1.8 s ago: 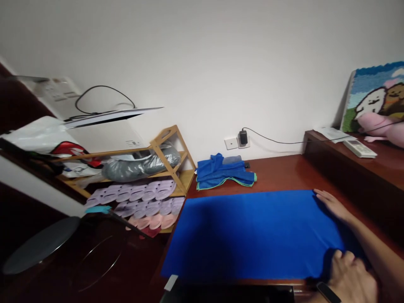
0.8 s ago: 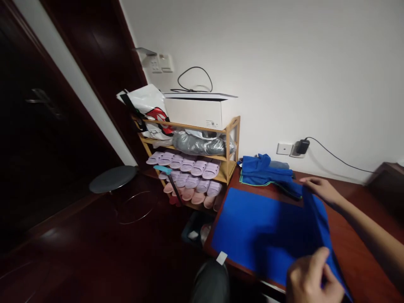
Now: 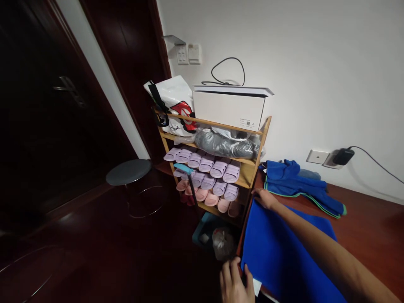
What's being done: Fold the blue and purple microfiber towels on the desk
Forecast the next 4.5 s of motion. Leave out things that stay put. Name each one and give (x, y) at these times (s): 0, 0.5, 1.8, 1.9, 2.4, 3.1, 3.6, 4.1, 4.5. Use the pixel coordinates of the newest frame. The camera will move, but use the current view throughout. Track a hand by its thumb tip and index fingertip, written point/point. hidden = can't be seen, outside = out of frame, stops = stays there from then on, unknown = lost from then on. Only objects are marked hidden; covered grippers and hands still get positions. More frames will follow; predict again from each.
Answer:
blue microfiber towel with white tag: (284, 252) (296, 257) hidden hidden (365, 284) (332, 266) (333, 268) (331, 269) (333, 273)
right hand: (256, 198)/(250, 195) (271, 196)/(266, 195) unknown

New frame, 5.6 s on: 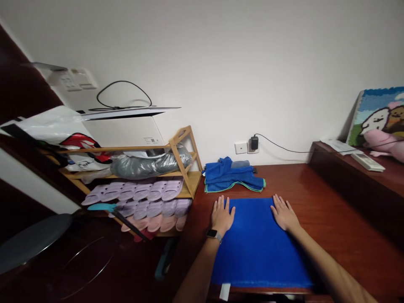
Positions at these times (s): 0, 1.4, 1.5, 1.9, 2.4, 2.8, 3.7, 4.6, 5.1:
left hand: (235, 206)/(230, 196) (230, 206)/(226, 195) (242, 206)/(239, 195) (254, 212)/(248, 201) (231, 214)/(225, 203) (256, 219)/(252, 207) (228, 234)/(222, 218) (229, 254)/(224, 233) (225, 256)/(218, 235)
right hand: (272, 206)/(274, 196) (273, 206)/(275, 197) (272, 206)/(275, 197) (274, 206)/(275, 197) (277, 214)/(279, 203) (279, 221)/(281, 209) (283, 238)/(284, 222) (284, 243)/(285, 226) unknown

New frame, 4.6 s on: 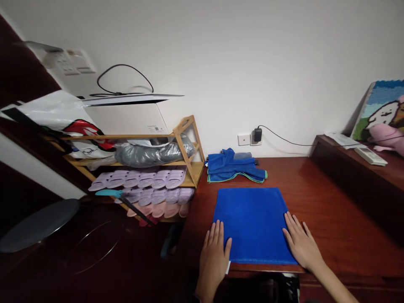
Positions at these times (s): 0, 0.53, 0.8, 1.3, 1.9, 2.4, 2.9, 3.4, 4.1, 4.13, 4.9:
left hand: (231, 238)/(226, 219) (227, 239)/(220, 220) (262, 229)/(256, 212) (228, 220)/(222, 207) (229, 221)/(222, 207) (271, 203)/(265, 193) (232, 194)/(229, 187) (229, 194)/(226, 186) (270, 200)/(266, 191) (268, 200)/(264, 191) (228, 199)/(224, 189)

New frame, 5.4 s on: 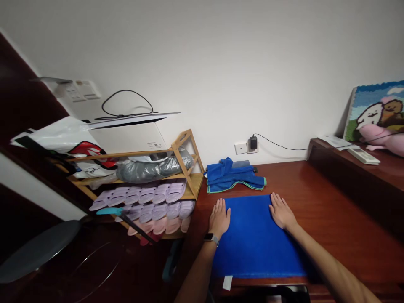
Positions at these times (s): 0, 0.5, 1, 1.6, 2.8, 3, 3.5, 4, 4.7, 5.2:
left hand: (228, 209)/(225, 199) (270, 207)/(265, 199) (228, 210)/(223, 201) (228, 209)/(223, 201) (228, 209)/(224, 199) (227, 208)/(223, 199) (261, 212)/(257, 201) (231, 216)/(226, 206) (266, 221)/(260, 208) (226, 226)/(222, 213)
right hand: (270, 205)/(271, 195) (270, 206)/(271, 197) (270, 206)/(272, 197) (273, 208)/(275, 199) (272, 205)/(274, 196) (272, 205)/(274, 196) (273, 205)/(274, 196) (274, 210)/(277, 201) (277, 216)/(278, 205) (279, 218)/(281, 207)

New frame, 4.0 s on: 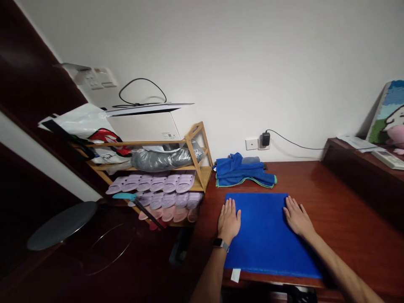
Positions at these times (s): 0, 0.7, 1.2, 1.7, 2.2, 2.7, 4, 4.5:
blue microfiber towel with white tag: (265, 232) (265, 230) (264, 231) (264, 229) (264, 230) (262, 228) (261, 230) (282, 234)
left hand: (239, 210)/(234, 200) (275, 218)/(270, 205) (234, 219)/(230, 206) (249, 221)/(245, 207) (245, 227)/(237, 212) (235, 231)/(228, 215) (229, 252)/(226, 232) (226, 252)/(224, 233)
right hand: (284, 208)/(286, 199) (286, 214)/(288, 203) (288, 217)/(290, 206) (289, 227)/(291, 214) (290, 227)/(292, 215) (292, 233)/(293, 219) (280, 240)/(279, 223) (286, 252)/(285, 230)

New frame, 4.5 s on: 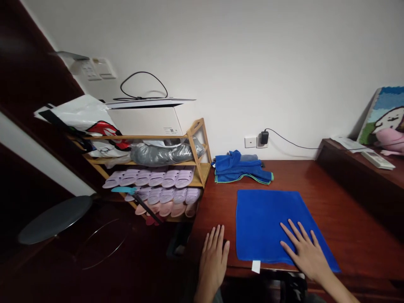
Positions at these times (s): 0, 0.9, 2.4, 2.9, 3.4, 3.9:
blue microfiber towel with white tag: (278, 226) (306, 226) (307, 174) (308, 175) (308, 176) (305, 178)
left hand: (225, 243)/(223, 225) (227, 243)/(225, 227) (221, 244)/(228, 233) (221, 243)/(229, 232) (225, 241)/(226, 226) (224, 243)/(224, 228)
right hand: (281, 243)/(281, 223) (287, 239)/(290, 218) (295, 187)/(297, 180) unknown

